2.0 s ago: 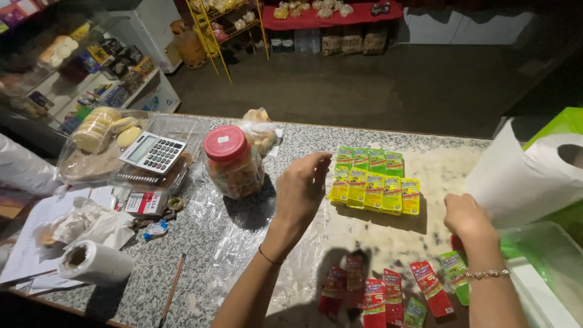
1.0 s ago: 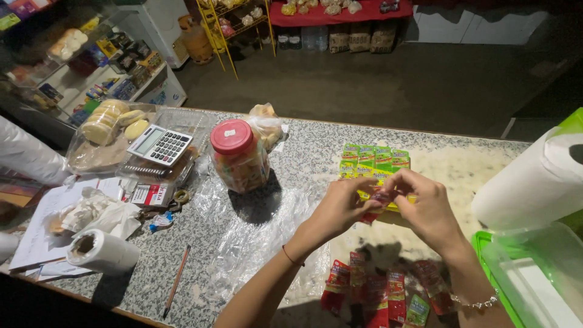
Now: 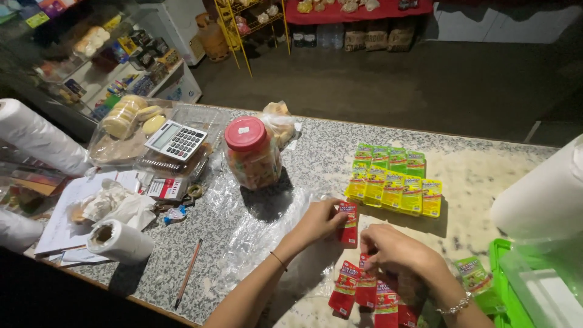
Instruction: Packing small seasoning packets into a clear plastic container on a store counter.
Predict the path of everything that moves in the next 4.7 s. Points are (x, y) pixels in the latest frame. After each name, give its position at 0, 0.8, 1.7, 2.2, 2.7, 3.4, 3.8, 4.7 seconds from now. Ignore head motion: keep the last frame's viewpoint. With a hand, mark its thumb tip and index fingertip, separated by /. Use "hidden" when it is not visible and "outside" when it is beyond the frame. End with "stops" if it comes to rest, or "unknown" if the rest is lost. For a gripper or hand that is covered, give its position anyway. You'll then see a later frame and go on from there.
red seasoning packet: (367, 281) (368, 235) (365, 243) (369, 234) (369, 234) (369, 234) (371, 230) (372, 228)
red seasoning packet: (344, 290) (344, 290) (344, 290) (336, 289) (392, 244) stops
left hand: (346, 214)/(344, 210) (343, 221)/(344, 210) (336, 204)/(338, 203) (339, 200)/(341, 200) (355, 236)/(350, 235) (349, 251)/(363, 238) (353, 251)/(375, 244) (361, 266)/(380, 254)
right hand: (368, 270)/(369, 254) (374, 219)/(368, 214) (362, 235)/(363, 232) (342, 287)/(342, 266) (404, 232)/(396, 222) (386, 261)/(390, 237) (390, 261)/(387, 239) (435, 270)/(440, 270)

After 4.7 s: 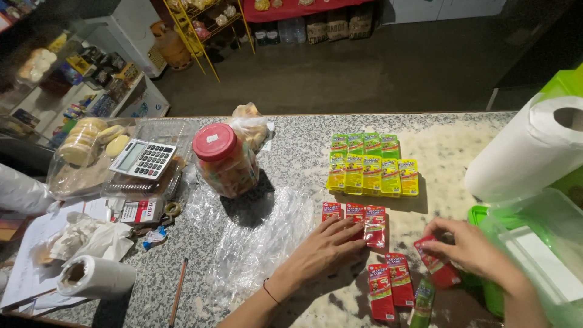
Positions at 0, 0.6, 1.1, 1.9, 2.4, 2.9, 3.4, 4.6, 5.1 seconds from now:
red seasoning packet: (437, 261) (400, 231) (399, 230) (400, 223) (400, 223) (393, 228) stops
red seasoning packet: (400, 279) (400, 279) (400, 279) (402, 286) (424, 253) (416, 258) (419, 232) (412, 231) (414, 224)
red seasoning packet: (380, 292) (380, 292) (380, 292) (380, 292) (380, 292) (380, 292) (380, 292) (373, 269) (372, 250)
left hand: (350, 256)/(366, 240) (351, 255)/(366, 240) (351, 256)/(369, 240) (348, 251)/(362, 242) (369, 282)/(378, 245) (370, 283)/(375, 241) (378, 299)/(388, 262) (372, 292)/(379, 246) (372, 278)/(373, 241)
right hand: (421, 246)/(426, 245) (407, 224)/(406, 208) (401, 228)/(401, 212) (393, 280)/(388, 261) (430, 239)/(407, 213) (425, 241)/(397, 223) (423, 214)/(420, 207) (409, 223)/(406, 214) (374, 250)/(374, 243)

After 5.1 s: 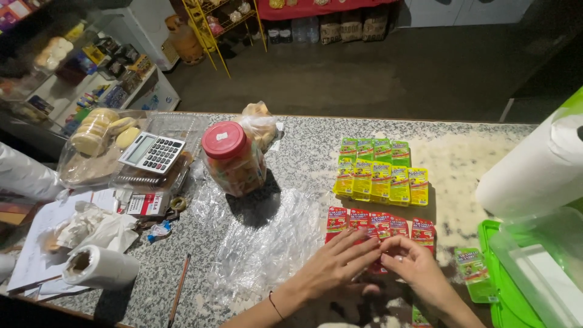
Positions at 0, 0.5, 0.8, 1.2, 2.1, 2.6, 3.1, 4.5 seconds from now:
red seasoning packet: (359, 220) (348, 216) (351, 216) (352, 226) stops
red seasoning packet: (380, 224) (362, 229) stops
red seasoning packet: (378, 258) (381, 236) stops
green seasoning packet: (421, 315) (421, 315) (421, 315) (421, 315) (399, 279) (366, 190) (355, 136) (360, 145)
left hand: (376, 287)/(380, 249) (334, 237)/(352, 226) (330, 240)/(355, 229) (340, 243)/(355, 233) (362, 252)/(362, 244) (365, 188)/(367, 171) (357, 126)/(346, 128) (481, 291)/(458, 247)
right hand: (379, 258)/(379, 251) (387, 248)/(380, 242) (392, 250)/(385, 244) (406, 259)/(402, 254) (410, 265)/(418, 264) (381, 192)/(381, 181) (472, 154)/(475, 146) (530, 143)/(536, 138)

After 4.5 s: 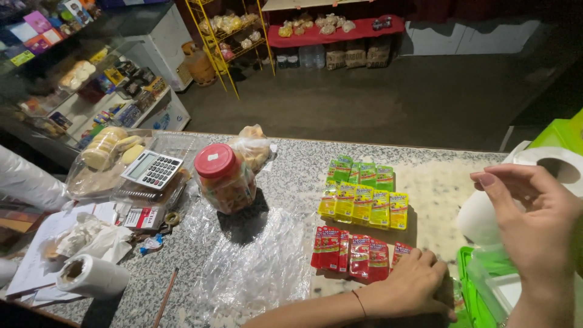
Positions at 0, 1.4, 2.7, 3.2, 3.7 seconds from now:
green seasoning packet: (453, 296) (364, 161) (365, 177) stops
clear plastic container: (506, 287) (506, 287) (559, 320) (427, 321) outside
left hand: (455, 319)/(437, 274) (316, 163)/(313, 158) (362, 192)/(359, 191) (350, 185)/(349, 182) (353, 193)/(350, 186)
right hand: (482, 175)/(487, 170) (370, 155)/(370, 143) outside/(515, 297) outside outside

